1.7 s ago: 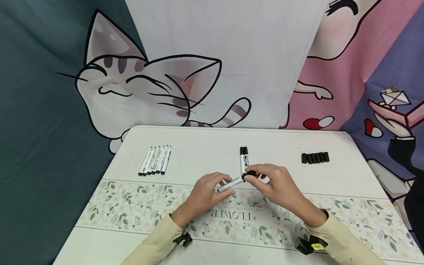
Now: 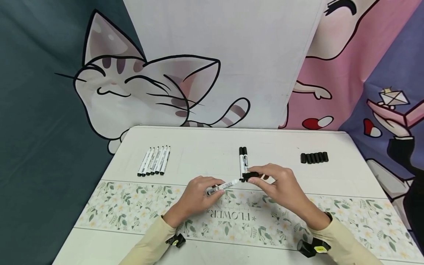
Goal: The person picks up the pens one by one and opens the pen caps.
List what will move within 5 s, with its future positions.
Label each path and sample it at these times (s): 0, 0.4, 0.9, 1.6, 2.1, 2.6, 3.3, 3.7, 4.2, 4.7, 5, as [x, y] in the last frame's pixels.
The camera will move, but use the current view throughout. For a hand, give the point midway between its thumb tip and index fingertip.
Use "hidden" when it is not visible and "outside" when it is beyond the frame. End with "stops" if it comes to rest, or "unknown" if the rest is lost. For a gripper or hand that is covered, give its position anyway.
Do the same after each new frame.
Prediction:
white marker pen: [225, 186] [212, 177] [189, 163] [159, 149] [143, 147] [140, 150] [140, 157] [141, 159] stops
black pen cap: [250, 175] [259, 169] [267, 166] [276, 161] [284, 158] [292, 157] [300, 153] [307, 150] [315, 148] [327, 143] [334, 141]
left hand: [225, 189] [213, 180] [189, 168] [157, 154] [141, 150] [137, 152] [137, 157] [138, 159] [139, 160] [140, 147] [154, 145]
right hand: [249, 177] [258, 171] [268, 168] [279, 163] [287, 161] [296, 159] [303, 155] [308, 153] [317, 151] [328, 145] [335, 143]

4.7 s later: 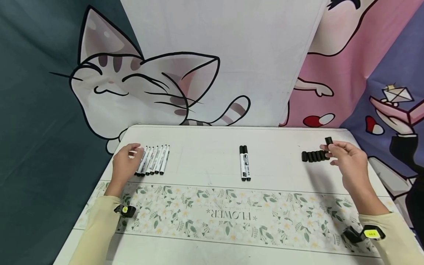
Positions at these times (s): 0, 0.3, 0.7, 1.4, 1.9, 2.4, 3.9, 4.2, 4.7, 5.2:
black pen cap: [329, 142] [337, 139] [342, 142] [336, 150] [332, 154] stops
left hand: [139, 147] [153, 145] [172, 151] [205, 161] [215, 165] [224, 164] [244, 163] [243, 164] [242, 168] [240, 168]
right hand: [331, 144] [337, 141] [340, 144] [338, 151] [337, 156] [338, 155] [271, 164] [264, 168] [254, 175] [246, 183]

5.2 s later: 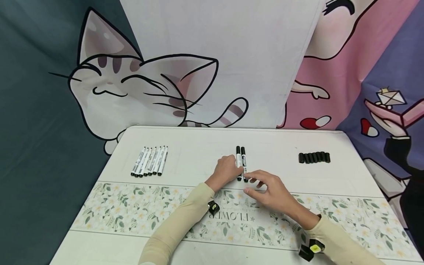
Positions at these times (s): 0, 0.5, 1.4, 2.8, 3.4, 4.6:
white marker pen: [239, 163] [234, 161] [217, 167] [230, 189] [229, 191] [231, 193]
black pen cap: [238, 150] [237, 146] [229, 155] [247, 185] [247, 188] [246, 191]
left hand: [238, 169] [234, 166] [217, 169] [229, 191] [233, 194] [231, 196]

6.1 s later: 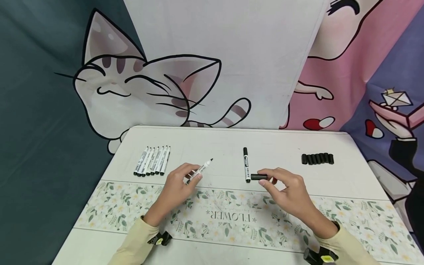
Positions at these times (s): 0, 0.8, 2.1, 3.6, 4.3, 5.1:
white marker pen: [200, 171] [154, 148] [138, 158] hidden [136, 161] [136, 161]
black pen cap: [259, 177] [268, 172] [285, 167] [306, 158] [333, 144] [341, 146]
left hand: [201, 173] [152, 151] [135, 157] [150, 145] [182, 154] [204, 166]
right hand: [259, 179] [269, 175] [286, 172] [309, 163] [339, 147] [344, 149]

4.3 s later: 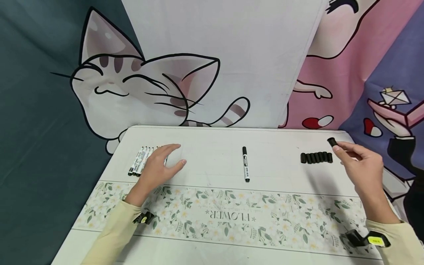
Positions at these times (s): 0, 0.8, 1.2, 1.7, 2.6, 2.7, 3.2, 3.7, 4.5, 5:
black pen cap: [333, 143] [341, 145] [338, 151] [335, 156] stops
white marker pen with black cap: [246, 164] [246, 164] [246, 164] [246, 164] [246, 164] [246, 164] [246, 164] [245, 165] [244, 164] [240, 155]
left hand: [181, 154] [203, 166] [210, 167] [219, 166] [238, 161] [239, 161] [245, 164] [247, 165] [243, 170] [237, 162]
right hand: [338, 145] [343, 148] [341, 155] [341, 158] [332, 148] [328, 146] [299, 151] [279, 161] [267, 165] [263, 162]

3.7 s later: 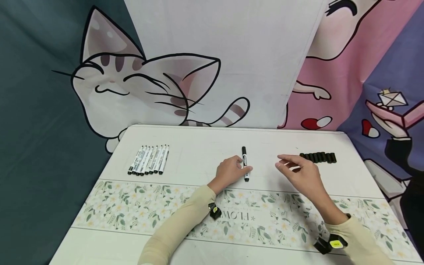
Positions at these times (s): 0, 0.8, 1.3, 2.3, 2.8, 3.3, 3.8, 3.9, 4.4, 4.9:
white marker pen with black cap: [245, 164] [244, 163] [241, 154] [225, 176] [228, 190] [230, 190] stops
left hand: [247, 165] [242, 170] [237, 161] [222, 180] [225, 194] [225, 193] [227, 194] stops
right hand: [278, 161] [267, 165] [263, 161] [249, 171] [241, 185] [242, 190] stops

